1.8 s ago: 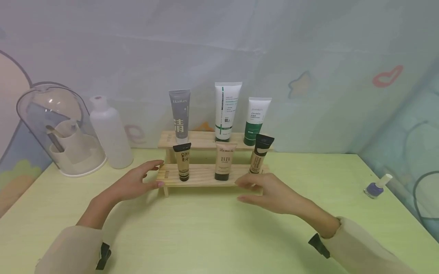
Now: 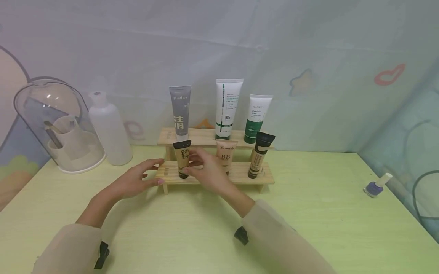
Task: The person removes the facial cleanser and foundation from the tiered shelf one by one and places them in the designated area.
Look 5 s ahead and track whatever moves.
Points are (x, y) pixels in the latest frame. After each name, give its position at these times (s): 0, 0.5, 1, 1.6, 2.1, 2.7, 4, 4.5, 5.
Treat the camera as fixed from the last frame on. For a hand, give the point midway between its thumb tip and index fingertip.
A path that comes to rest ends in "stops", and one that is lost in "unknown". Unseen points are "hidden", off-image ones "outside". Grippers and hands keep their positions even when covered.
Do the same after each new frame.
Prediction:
small gold foundation tube with black cap: (182, 159) (182, 160) (184, 166) (200, 182) (234, 189) (284, 180) (286, 161) (282, 163) (282, 163)
right hand: (185, 159) (185, 159) (187, 167) (202, 182) (231, 186) (280, 178) (281, 156) stops

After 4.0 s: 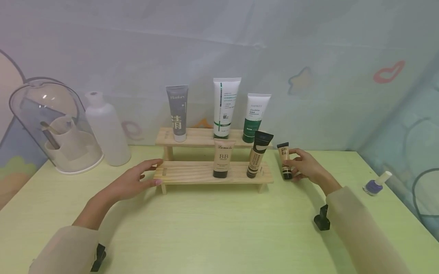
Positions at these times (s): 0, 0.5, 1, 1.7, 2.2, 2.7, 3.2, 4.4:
right hand: (280, 155) (276, 156) (277, 155) (279, 157) (281, 159) (279, 165) (267, 174) (232, 174)

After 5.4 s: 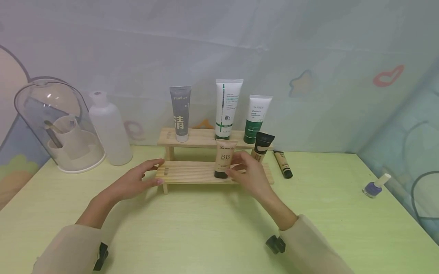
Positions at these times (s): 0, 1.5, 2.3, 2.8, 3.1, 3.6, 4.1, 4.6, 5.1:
beige BB cream tube: (224, 159) (225, 165) (245, 178) (268, 181) (281, 177) (293, 170) (302, 165) (302, 163) (299, 168)
right hand: (225, 163) (226, 167) (244, 176) (266, 180) (279, 177) (291, 169) (298, 163) stops

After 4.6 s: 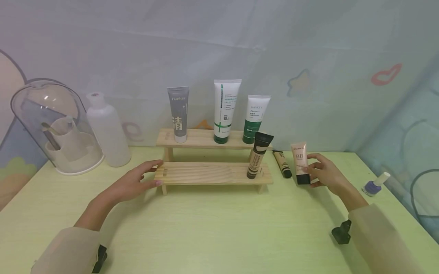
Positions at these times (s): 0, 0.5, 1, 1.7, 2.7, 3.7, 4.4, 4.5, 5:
beige BB cream tube: (301, 163) (298, 167) (296, 168) (293, 164) (292, 163) (289, 157) stops
right hand: (297, 161) (295, 161) (294, 162) (292, 165) (292, 167) (291, 164) (271, 161) (269, 162) (259, 166)

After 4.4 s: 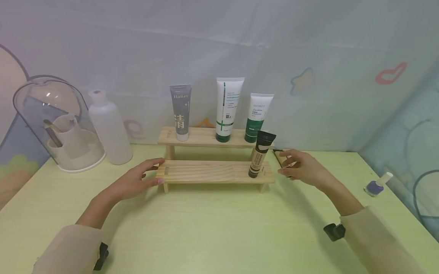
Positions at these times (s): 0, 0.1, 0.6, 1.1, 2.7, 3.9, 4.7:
black and tan foundation tube: (260, 154) (260, 154) (260, 154) (259, 154) (263, 155) (293, 155) (312, 155)
right hand: (273, 160) (271, 161) (261, 165) (257, 165) (254, 158) (286, 160) (306, 158)

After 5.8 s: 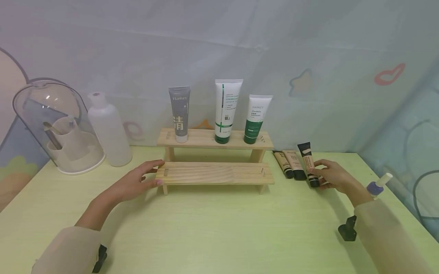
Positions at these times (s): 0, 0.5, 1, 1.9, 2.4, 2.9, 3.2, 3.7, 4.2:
right hand: (302, 165) (302, 168) (302, 168) (303, 166) (305, 166) (304, 161) (298, 159) (282, 156) (266, 157)

